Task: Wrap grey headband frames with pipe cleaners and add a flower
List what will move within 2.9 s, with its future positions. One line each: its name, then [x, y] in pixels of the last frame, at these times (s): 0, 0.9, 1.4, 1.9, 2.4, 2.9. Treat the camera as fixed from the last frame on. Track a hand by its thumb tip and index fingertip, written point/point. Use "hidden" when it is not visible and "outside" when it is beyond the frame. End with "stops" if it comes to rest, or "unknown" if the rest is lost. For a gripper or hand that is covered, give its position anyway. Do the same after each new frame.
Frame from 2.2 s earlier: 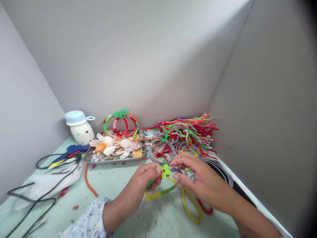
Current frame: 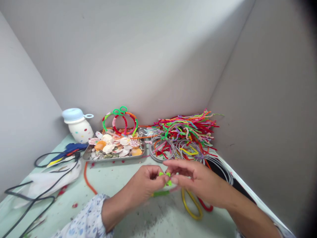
multicolored headband with lime flower: [165, 184] [171, 190] [164, 184] [163, 186] [163, 178] [129, 125]
left hand: [171, 177]/[162, 185] [173, 187]/[162, 193] [169, 176]/[160, 184] [164, 165]/[156, 181] [155, 156]/[158, 171] [159, 176]/[158, 182]
right hand: [171, 179]/[163, 168] [170, 178]/[171, 185] [172, 183]/[173, 190] [175, 181]/[171, 180] [178, 171]/[175, 173] [139, 120]/[137, 120]

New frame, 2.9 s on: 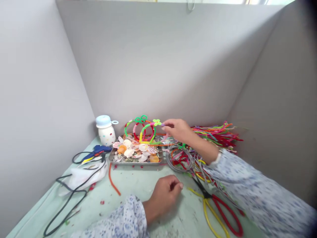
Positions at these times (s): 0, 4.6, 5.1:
multicolored headband with lime flower: [153, 132] [117, 133] [116, 133]
right hand: [163, 128]/[160, 128] [114, 126]/[115, 122] [113, 128]/[114, 123]

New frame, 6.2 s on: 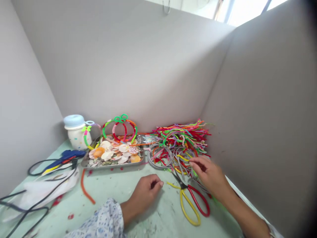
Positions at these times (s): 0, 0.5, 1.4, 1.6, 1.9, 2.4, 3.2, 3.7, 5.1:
bunch of grey headband frames: [210, 173] [210, 173] [210, 173] [210, 173] [210, 173] [206, 179] [207, 174] [183, 168] [152, 146]
lime green pipe cleaner: hidden hidden [225, 185] [225, 185] [225, 185] [225, 185] [200, 173] [187, 188] [167, 202]
yellow pipe cleaner: [184, 158] [184, 158] [189, 152] [178, 161] [169, 164] [177, 160] [177, 160] hidden [175, 146]
left hand: [162, 182]/[160, 190] [163, 180]/[160, 189] [163, 181]/[160, 189] [162, 177]/[162, 180] [161, 171]/[160, 164] [164, 174]/[162, 169] [159, 166]/[164, 166] [180, 171]/[179, 153] [145, 136]/[148, 140]
right hand: [191, 164]/[186, 163] [182, 169]/[183, 173] [193, 159]/[192, 159] [181, 171]/[178, 170] [174, 183]/[171, 186] [202, 164]/[195, 163] [211, 158]/[201, 156] [180, 161]/[170, 161] [182, 152]/[176, 148]

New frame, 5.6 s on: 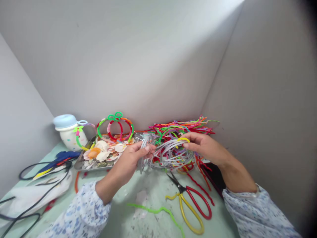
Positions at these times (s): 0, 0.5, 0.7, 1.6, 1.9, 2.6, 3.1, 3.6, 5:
bunch of grey headband frames: [158, 152] [163, 161] [162, 163] [162, 164] [163, 169] [154, 154] [159, 161] [161, 167] [164, 164]
yellow pipe cleaner: [184, 139] [169, 152] [166, 151] [164, 147] [163, 153] [181, 147] [183, 167] stops
purple pipe cleaner: hidden hidden [181, 152] [172, 156] [173, 145] [177, 160] [173, 170] [199, 210] [199, 210]
left hand: [152, 146]/[155, 147] [164, 159]/[164, 157] [161, 155]/[160, 158] [152, 149]/[149, 157] [157, 157]/[153, 157] [142, 145]/[141, 153] [150, 148]/[154, 157] [155, 152]/[164, 160] [169, 168]/[176, 171]
right hand: [183, 146]/[179, 143] [172, 154]/[166, 151] [176, 158]/[170, 153] [172, 149]/[167, 150] [170, 154]/[163, 153] [185, 147]/[180, 146] [170, 149]/[164, 141] [175, 152]/[169, 154] [175, 138]/[176, 143]

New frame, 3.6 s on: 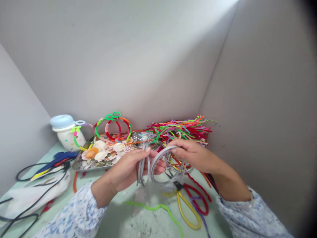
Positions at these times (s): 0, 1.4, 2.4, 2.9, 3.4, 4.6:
bunch of grey headband frames: [158, 165] [159, 162] [155, 162] [155, 155] [159, 179] [141, 148]
left hand: [152, 150]/[161, 158] [165, 166]/[172, 169] [152, 152]/[151, 151] [143, 141]/[150, 149] [151, 160]/[148, 168] [129, 138]/[127, 146]
right hand: [171, 150]/[165, 152] [172, 137]/[172, 142] [159, 147]/[160, 147] [164, 139]/[168, 147] [153, 158]/[155, 162] [159, 203]/[158, 206]

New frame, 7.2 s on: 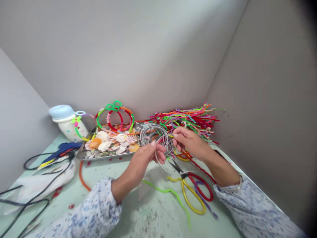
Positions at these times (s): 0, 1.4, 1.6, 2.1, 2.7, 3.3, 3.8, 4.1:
single grey headband frame: [166, 155] [172, 181] [171, 180] [170, 173] [170, 162] [156, 151] [156, 153] [153, 152]
lime green pipe cleaner: [170, 191] [170, 191] [170, 191] [170, 191] [170, 191] [169, 193] [189, 202] [189, 210]
left hand: [155, 141]/[165, 150] [158, 178]/[160, 184] [155, 173]/[159, 179] [155, 173]/[159, 176] [155, 172]/[159, 168] [154, 172]/[156, 171] [151, 169]/[154, 166] [154, 174]/[156, 173]
right hand: [173, 134]/[175, 137] [183, 154]/[178, 156] [184, 155]/[179, 156] [185, 155]/[180, 157] [188, 151]/[185, 149] [163, 196]/[164, 190] [178, 187]/[182, 189] [178, 193]/[181, 194]

